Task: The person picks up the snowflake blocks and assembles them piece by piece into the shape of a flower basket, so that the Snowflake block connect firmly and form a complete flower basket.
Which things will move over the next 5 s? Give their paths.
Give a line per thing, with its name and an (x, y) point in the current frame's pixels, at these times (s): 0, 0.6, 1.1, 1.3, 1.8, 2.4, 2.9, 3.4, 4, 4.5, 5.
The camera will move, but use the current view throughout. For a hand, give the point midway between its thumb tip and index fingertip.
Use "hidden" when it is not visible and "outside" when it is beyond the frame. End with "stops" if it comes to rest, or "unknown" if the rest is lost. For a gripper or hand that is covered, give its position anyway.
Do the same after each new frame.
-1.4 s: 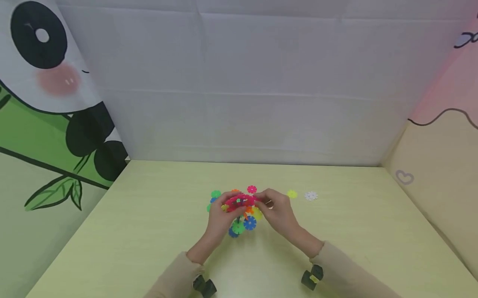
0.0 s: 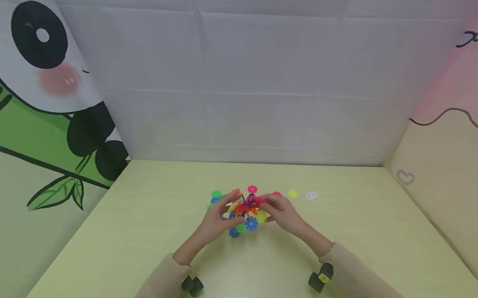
multicolored snowflake block assembly: (248, 212) (251, 205) (249, 208) (250, 207) (250, 210) (248, 210) (244, 214) (224, 215) (227, 216) (246, 213) (242, 210)
yellow snowflake block: (293, 195) (293, 195) (293, 195) (293, 195) (293, 195) (293, 195) (293, 195) (293, 192) (292, 190) (261, 187) (255, 192)
left hand: (235, 203) (239, 199) (239, 202) (241, 202) (240, 203) (241, 202) (240, 206) (219, 206) (219, 204) (235, 197) (238, 198)
right hand: (250, 203) (251, 198) (251, 202) (251, 202) (253, 202) (254, 208) (252, 209) (277, 188) (285, 191) (255, 186) (249, 190)

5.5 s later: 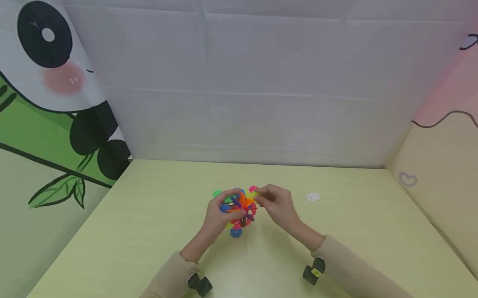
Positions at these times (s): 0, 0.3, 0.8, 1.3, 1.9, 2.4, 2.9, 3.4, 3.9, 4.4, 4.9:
multicolored snowflake block assembly: (239, 210) (238, 210) (226, 210) (226, 211) (246, 206) (245, 205) (242, 203) (243, 205) (244, 216) (233, 216) (230, 216)
yellow snowflake block: (251, 195) (252, 197) (240, 196) (240, 197) (256, 190) (255, 188) (254, 188) (253, 188) (246, 196) (235, 199) (233, 200)
white snowflake block: (313, 196) (313, 196) (313, 196) (315, 194) (280, 189) (267, 192) (262, 194) (261, 195) (255, 198) (246, 202) (244, 202)
left hand: (237, 200) (236, 201) (223, 200) (222, 201) (237, 195) (237, 194) (237, 196) (236, 196) (237, 206) (226, 208) (224, 209)
right hand: (247, 195) (249, 195) (305, 191) (309, 195) (274, 189) (260, 193) (256, 195) (257, 194) (250, 196) (290, 186) (305, 200)

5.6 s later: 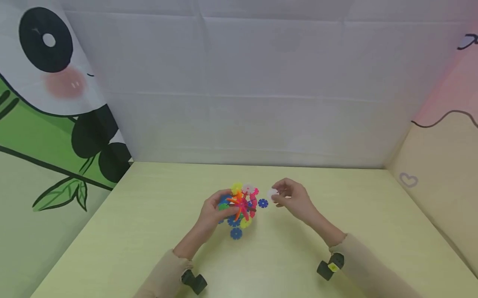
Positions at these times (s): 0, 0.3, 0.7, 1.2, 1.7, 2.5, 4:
multicolored snowflake block assembly: (239, 205) (240, 206) (242, 206) (244, 206) (244, 208) (245, 212) (226, 217)
yellow snowflake block: (237, 190) (238, 189) (240, 190) (240, 190) (243, 193) (245, 198) (212, 211)
white snowflake block: (249, 190) (250, 190) (252, 191) (252, 190) (257, 193) (258, 200) (222, 202)
white snowflake block: (273, 195) (263, 197) (263, 197) (266, 196) (267, 201) (266, 205) (233, 200)
left hand: (230, 198) (231, 200) (232, 200) (234, 199) (237, 199) (239, 203) (216, 207)
right hand: (266, 193) (256, 196) (257, 196) (260, 195) (260, 201) (258, 205) (257, 200)

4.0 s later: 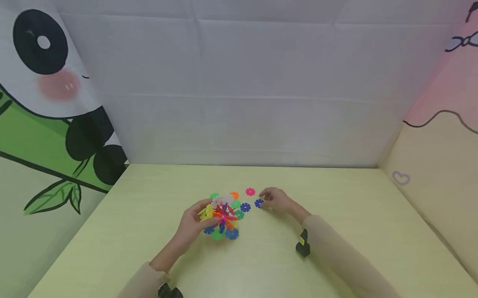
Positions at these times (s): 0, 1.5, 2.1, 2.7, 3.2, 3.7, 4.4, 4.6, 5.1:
multicolored snowflake block assembly: (221, 218) (242, 214) (240, 216) (241, 218) (245, 211) (245, 218) (233, 221) stops
yellow snowflake block: (207, 213) (228, 209) (226, 215) (228, 215) (231, 213) (236, 230) (222, 234) stops
white snowflake block: (217, 203) (236, 199) (235, 203) (237, 204) (239, 202) (237, 212) (223, 216) stops
white snowflake block: (228, 200) (248, 196) (246, 199) (248, 200) (248, 195) (244, 202) (230, 206) stops
dark blue snowflake block: (259, 203) (260, 203) (257, 204) (257, 206) (259, 199) (254, 203) (242, 205) stops
left hand: (211, 208) (232, 204) (232, 208) (235, 209) (232, 203) (237, 207) (224, 210) stops
right hand: (253, 201) (253, 201) (250, 202) (251, 204) (254, 197) (248, 200) (270, 194) (266, 199) (267, 200)

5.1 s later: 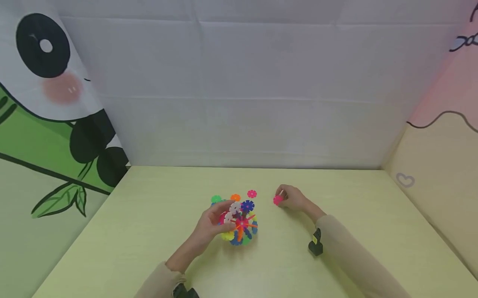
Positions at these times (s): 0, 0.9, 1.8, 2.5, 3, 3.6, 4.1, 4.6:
multicolored snowflake block assembly: (239, 223) (253, 208) (247, 215) (247, 215) (229, 204) (222, 209) (222, 214) (235, 206)
yellow snowflake block: (228, 236) (242, 220) (240, 232) (241, 232) (221, 220) (215, 223) (214, 230) (226, 221)
white snowflake block: (229, 218) (239, 202) (237, 213) (237, 212) (217, 202) (210, 207) (209, 212) (221, 204)
white snowflake block: (235, 208) (245, 193) (241, 201) (241, 201) (219, 192) (213, 196) (213, 201) (223, 194)
dark blue snowflake block: (248, 206) (257, 189) (252, 198) (253, 198) (231, 187) (224, 192) (224, 197) (235, 188)
pink snowflake block: (278, 199) (271, 194) (263, 201) (264, 202) (243, 191) (236, 194) (236, 200) (248, 190)
pink snowflake block: (252, 194) (252, 194) (252, 194) (252, 194) (252, 194) (254, 186) (259, 191) (264, 189)
left hand: (230, 211) (240, 196) (241, 206) (241, 206) (220, 196) (213, 200) (212, 205) (223, 197)
right hand: (271, 200) (264, 194) (257, 200) (255, 201) (258, 182) (248, 186) (252, 192) (257, 189)

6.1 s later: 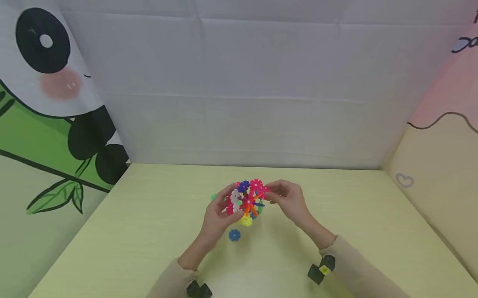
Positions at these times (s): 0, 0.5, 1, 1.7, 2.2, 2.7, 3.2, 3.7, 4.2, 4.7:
multicolored snowflake block assembly: (245, 202) (248, 219) (234, 220) (214, 227) (221, 224) (237, 215) (243, 218) stops
yellow snowflake block: (246, 221) (259, 237) (245, 237) (225, 242) (232, 240) (250, 230) (255, 235) stops
white snowflake block: (237, 206) (248, 236) (233, 237) (213, 242) (220, 241) (237, 232) (242, 236) stops
white snowflake block: (235, 195) (240, 229) (225, 230) (203, 238) (209, 235) (227, 227) (231, 229) stops
dark blue snowflake block: (243, 187) (237, 211) (222, 214) (201, 219) (208, 217) (223, 208) (228, 211) stops
pink snowflake block: (255, 185) (246, 202) (232, 204) (210, 210) (214, 207) (230, 198) (236, 201) stops
pink snowflake block: (261, 192) (256, 202) (244, 203) (222, 210) (228, 206) (243, 196) (249, 199) stops
dark blue snowflake block: (248, 206) (248, 206) (248, 206) (247, 208) (255, 211) (263, 200) (261, 202) (261, 202) (263, 200) (261, 206)
left hand: (234, 196) (239, 207) (224, 208) (204, 215) (210, 212) (224, 203) (230, 205) stops
right hand: (257, 191) (251, 198) (247, 196) (241, 207) (249, 210) (257, 200) (254, 201) (255, 203) (257, 200) (255, 204)

